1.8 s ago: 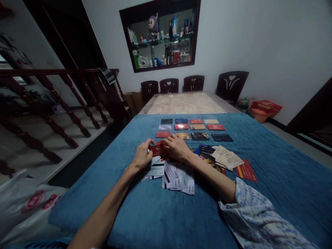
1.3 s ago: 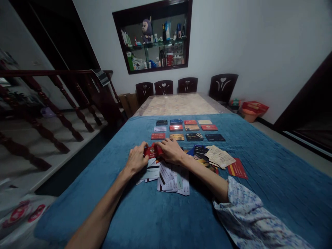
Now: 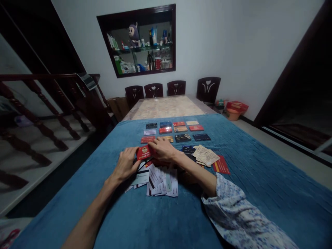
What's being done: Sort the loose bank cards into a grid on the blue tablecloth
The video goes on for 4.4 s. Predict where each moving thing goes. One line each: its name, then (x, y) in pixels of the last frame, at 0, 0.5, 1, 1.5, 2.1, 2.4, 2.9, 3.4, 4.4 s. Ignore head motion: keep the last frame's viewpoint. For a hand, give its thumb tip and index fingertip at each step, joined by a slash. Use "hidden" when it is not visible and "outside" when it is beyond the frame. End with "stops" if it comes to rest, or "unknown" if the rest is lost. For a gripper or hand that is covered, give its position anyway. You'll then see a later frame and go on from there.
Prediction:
red card with round emblem: (144, 152) (148, 151) (165, 143) (180, 137) (194, 126) (196, 124) stops
left hand: (139, 160)/(141, 149) (143, 158)/(144, 148) (158, 151)/(160, 143) (173, 143)/(174, 137) (187, 132)/(187, 127) (189, 129)/(191, 126) (190, 130)/(191, 128) (189, 131)/(191, 130) (190, 130)/(193, 126)
right hand: (152, 155)/(149, 146) (159, 153)/(153, 144) (173, 148)/(168, 141) (190, 141)/(186, 138) (201, 130)/(199, 129) stops

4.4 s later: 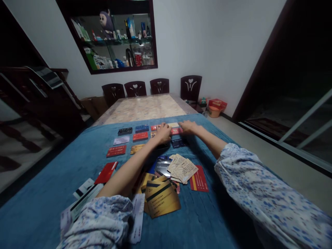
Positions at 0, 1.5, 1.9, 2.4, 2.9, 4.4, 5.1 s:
beige printed card: (183, 169) (187, 170) (189, 170) (186, 162) (186, 161) (183, 160) (180, 149)
left hand: (168, 136)/(172, 131) (187, 184)/(183, 174) (186, 180)/(183, 177) (173, 168)/(182, 157) (174, 170)/(182, 158) (171, 169)/(176, 155) (172, 157)/(174, 149)
right hand: (180, 133)/(179, 127) (197, 173)/(184, 165) (198, 173)/(187, 167) (194, 163)/(185, 155) (191, 161)/(184, 154) (191, 163)/(183, 150) (188, 154)/(182, 144)

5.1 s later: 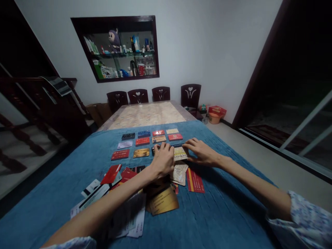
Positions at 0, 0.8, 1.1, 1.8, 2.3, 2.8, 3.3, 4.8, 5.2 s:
beige printed card: (179, 153) (176, 132) (175, 129) (173, 130) stops
red card with gold stripe: (195, 181) (195, 181) (195, 181) (195, 181) (195, 181) (195, 181) (195, 181) (202, 180) (205, 178)
left hand: (173, 161)/(174, 153) (169, 139)/(170, 135) (170, 134)/(170, 132) (168, 133)/(169, 134) (167, 134)/(169, 134) (167, 132)/(169, 131) (169, 134)/(172, 133) (189, 186)/(195, 183) (201, 178)/(197, 174)
right hand: (188, 158)/(181, 149) (182, 138)/(181, 134) (180, 133)/(179, 131) (179, 132)/(177, 131) (179, 133)/(177, 132) (179, 131)/(176, 129) (184, 131)/(180, 131) (200, 166)/(197, 170) (206, 177)/(204, 174)

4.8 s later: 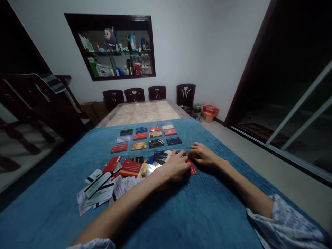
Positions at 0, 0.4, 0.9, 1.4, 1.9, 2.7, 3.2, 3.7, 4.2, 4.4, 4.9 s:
red card with gold stripe: (192, 167) (195, 164) (195, 161) (198, 158) (193, 155) (195, 155) (193, 156) (191, 152) (185, 150) (181, 151) (169, 154)
left hand: (182, 171)/(187, 169) (192, 165)/(189, 163) (186, 165)/(189, 161) (187, 159)/(189, 160) (181, 154)/(188, 152) (183, 158)/(188, 153) (185, 161)/(186, 154) (182, 156)/(184, 150) (181, 154)/(178, 148) (175, 157)/(174, 149) (160, 162)/(162, 153)
right hand: (192, 156)/(189, 159) (196, 164)/(195, 162) (198, 167)/(193, 157) (203, 161)/(197, 157) (201, 154)/(196, 155) (201, 157)/(194, 151) (199, 159)/(192, 150) (195, 156)/(191, 147) (190, 154)/(187, 145) (186, 156)/(183, 146) (176, 158)/(171, 150)

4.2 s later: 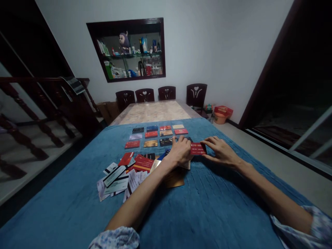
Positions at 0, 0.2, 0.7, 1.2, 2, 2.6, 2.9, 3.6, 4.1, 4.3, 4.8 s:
red card with gold stripe: (198, 149) (193, 150) (181, 152) (164, 153) (141, 152) (133, 147) (131, 146) (130, 145) stops
left hand: (193, 153)/(190, 147) (187, 155)/(185, 148) (172, 159)/(174, 151) (155, 160)/(159, 153) (134, 158)/(139, 152) (128, 153)/(132, 149) (126, 152)/(130, 148) (126, 150)/(130, 149) (127, 150)/(131, 148) (126, 151)/(132, 145) (122, 154)/(127, 147)
right hand: (203, 154)/(199, 144) (198, 155)/(195, 145) (187, 157)/(183, 148) (172, 158)/(170, 151) (149, 156)/(150, 150) (141, 152)/(142, 147) (139, 150)/(140, 146) (140, 148)/(139, 146) (140, 148)/(138, 147) (140, 148)/(137, 147) (136, 149)/(133, 145)

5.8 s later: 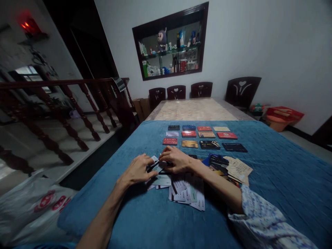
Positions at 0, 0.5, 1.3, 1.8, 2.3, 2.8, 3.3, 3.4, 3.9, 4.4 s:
dark card with pale green striped back: (155, 167) (155, 168) (155, 165) (157, 162) (157, 160) (154, 154) (156, 153) (157, 153) (159, 156) (160, 157)
left hand: (157, 173)/(153, 170) (154, 176)/(154, 173) (147, 163)/(150, 167) (147, 162)/(151, 164) (151, 160)/(155, 161) (149, 155)/(151, 154) (153, 156)/(153, 154) (152, 155)/(152, 154) (151, 157)/(154, 150) (152, 160)/(155, 152)
right hand: (166, 169)/(160, 166) (164, 170)/(159, 169) (162, 163)/(158, 164) (165, 162)/(163, 162) (163, 158)/(161, 159) (162, 159)/(160, 156) (164, 154)/(161, 155) (165, 152)/(161, 152) (166, 152)/(163, 152) (169, 156)/(163, 149)

